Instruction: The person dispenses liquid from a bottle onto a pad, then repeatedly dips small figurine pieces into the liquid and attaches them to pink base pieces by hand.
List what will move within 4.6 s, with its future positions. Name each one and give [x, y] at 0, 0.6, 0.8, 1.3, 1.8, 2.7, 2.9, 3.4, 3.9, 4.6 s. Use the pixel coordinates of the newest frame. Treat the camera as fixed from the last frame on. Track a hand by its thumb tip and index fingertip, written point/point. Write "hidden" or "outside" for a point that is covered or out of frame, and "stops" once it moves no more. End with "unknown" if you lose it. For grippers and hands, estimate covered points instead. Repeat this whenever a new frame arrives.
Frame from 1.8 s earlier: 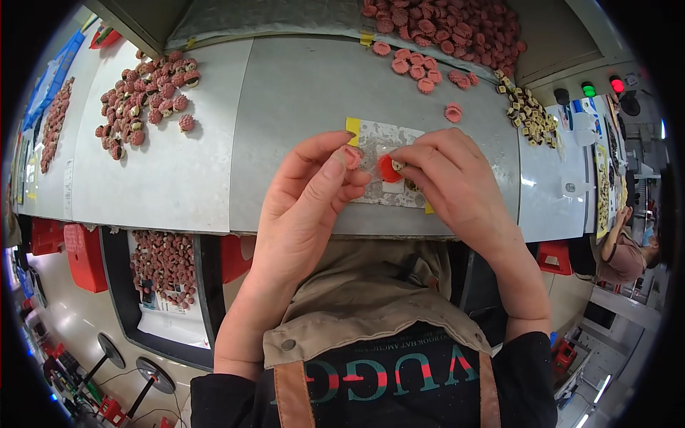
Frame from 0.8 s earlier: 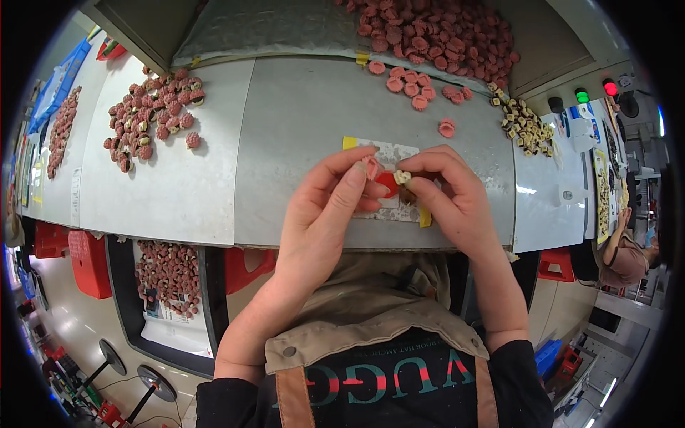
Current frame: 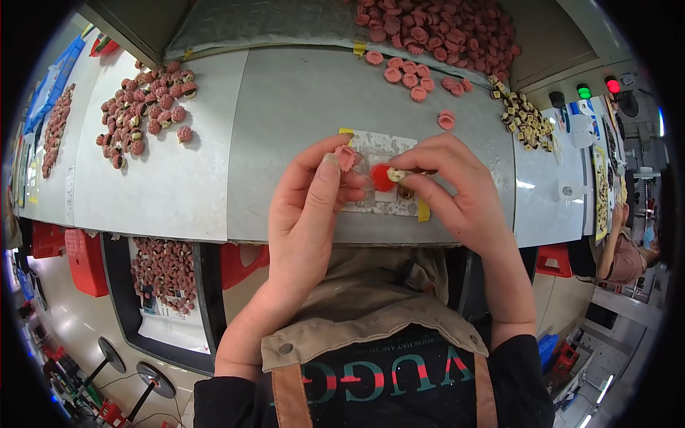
pink base piece: [346, 158] [352, 162] [362, 168] [381, 177] hidden hidden [177, 66] [195, 65] stops
small cream and brown figurine: [395, 174] [382, 174] [395, 175] [395, 177] [403, 199] [297, 120] [184, 60] hidden hidden hidden
pink base piece: [418, 94] [418, 94] [418, 94] [418, 94] [418, 94] [418, 94] [418, 94] [425, 96] [432, 98] hidden
left hand: [326, 163]/[343, 137] [336, 167]/[350, 141] [344, 172]/[357, 145] [371, 181]/[381, 155] [383, 200]/[379, 161] [293, 128]/[296, 105] [177, 88]/[175, 70] [428, 105]/[444, 91] [423, 102]/[427, 88] [406, 90]/[415, 80]
right hand: [410, 186]/[403, 168] [393, 181]/[388, 164] [405, 184]/[401, 165] [405, 186]/[401, 166] [381, 218]/[398, 178] [480, 192]/[471, 179] [506, 182]/[498, 171] [539, 173]/[528, 181] [546, 175]/[543, 193] [512, 131]/[516, 123]

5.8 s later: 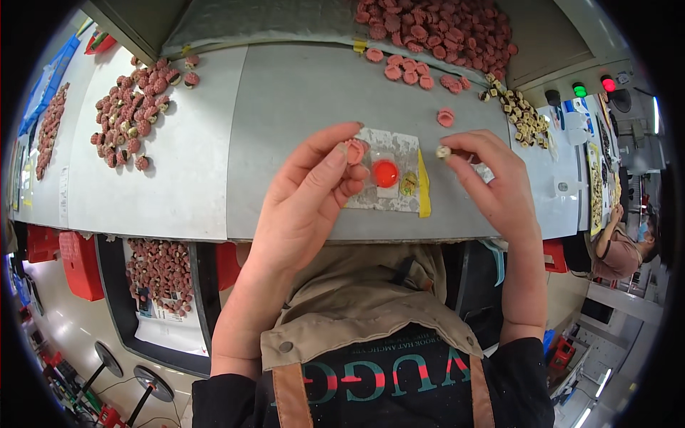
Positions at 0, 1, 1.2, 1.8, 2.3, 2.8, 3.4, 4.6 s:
pink base piece: [353, 152] [347, 151] [349, 153] [371, 160] [394, 170] [398, 172] [401, 183] [317, 156]
small cream and brown figurine: [442, 152] [381, 170] [385, 178] [406, 171] [401, 174] [400, 175] [397, 185] [323, 156]
left hand: [334, 151]/[352, 123] [340, 159]/[349, 126] [342, 161]/[350, 128] [356, 163]/[367, 138] [381, 170]/[392, 152] [384, 177]/[389, 158] [386, 185]/[393, 160] [322, 170]/[318, 136]
right hand: [456, 158]/[453, 145] [400, 183]/[390, 166] [401, 186]/[391, 169] [412, 182]/[404, 166] [411, 185]/[408, 163] [406, 185]/[408, 165] [398, 197]/[410, 173] [403, 204]/[402, 187]

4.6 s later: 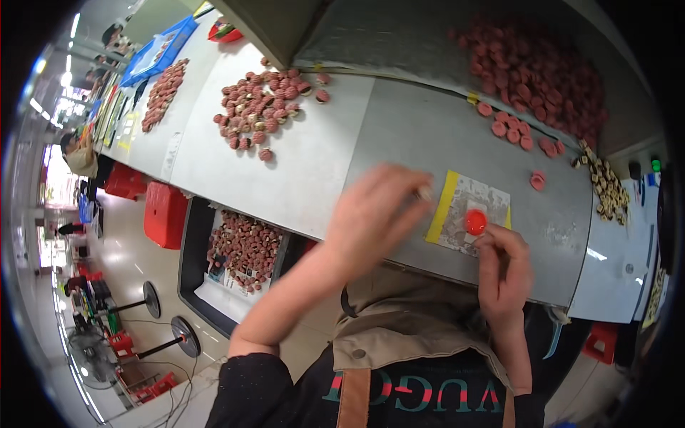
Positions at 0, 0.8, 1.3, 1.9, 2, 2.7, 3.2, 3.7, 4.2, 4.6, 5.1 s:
left hand: [423, 204]/[425, 175] [496, 246]/[503, 228] [515, 244]/[520, 231] [518, 245]/[526, 233] [521, 244]/[529, 233] [526, 243]/[533, 235] [529, 245]/[535, 236] [530, 245]/[535, 237] [531, 246]/[534, 239] [535, 244]/[536, 240] [539, 284]/[545, 277]
right hand: [482, 250]/[485, 235] [524, 234]/[522, 215] [533, 235]/[530, 215] [540, 235]/[531, 220] [542, 236]/[533, 220] [543, 240]/[537, 223] [544, 241]/[534, 223] [546, 241]/[534, 221] [552, 238]/[533, 216] [555, 238]/[535, 211] [599, 280]/[587, 260]

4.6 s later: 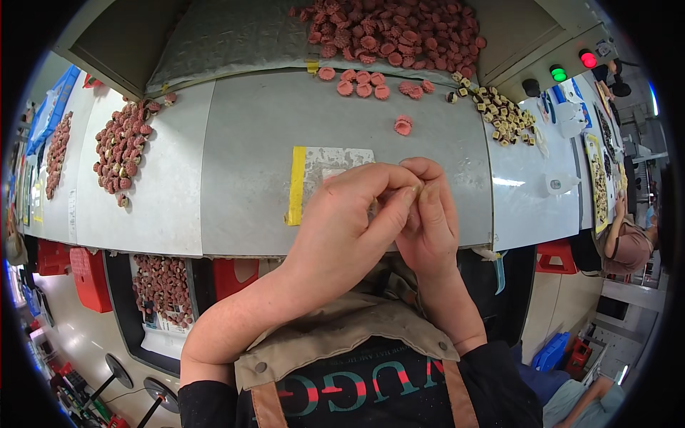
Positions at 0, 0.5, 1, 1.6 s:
left hand: [406, 196]/[409, 192] [429, 237]/[437, 227] [465, 261]/[482, 254] [511, 427]/[533, 408]
right hand: [434, 182]/[402, 161] [511, 211]/[486, 194] [580, 261]/[574, 252] [556, 181]/[571, 180]

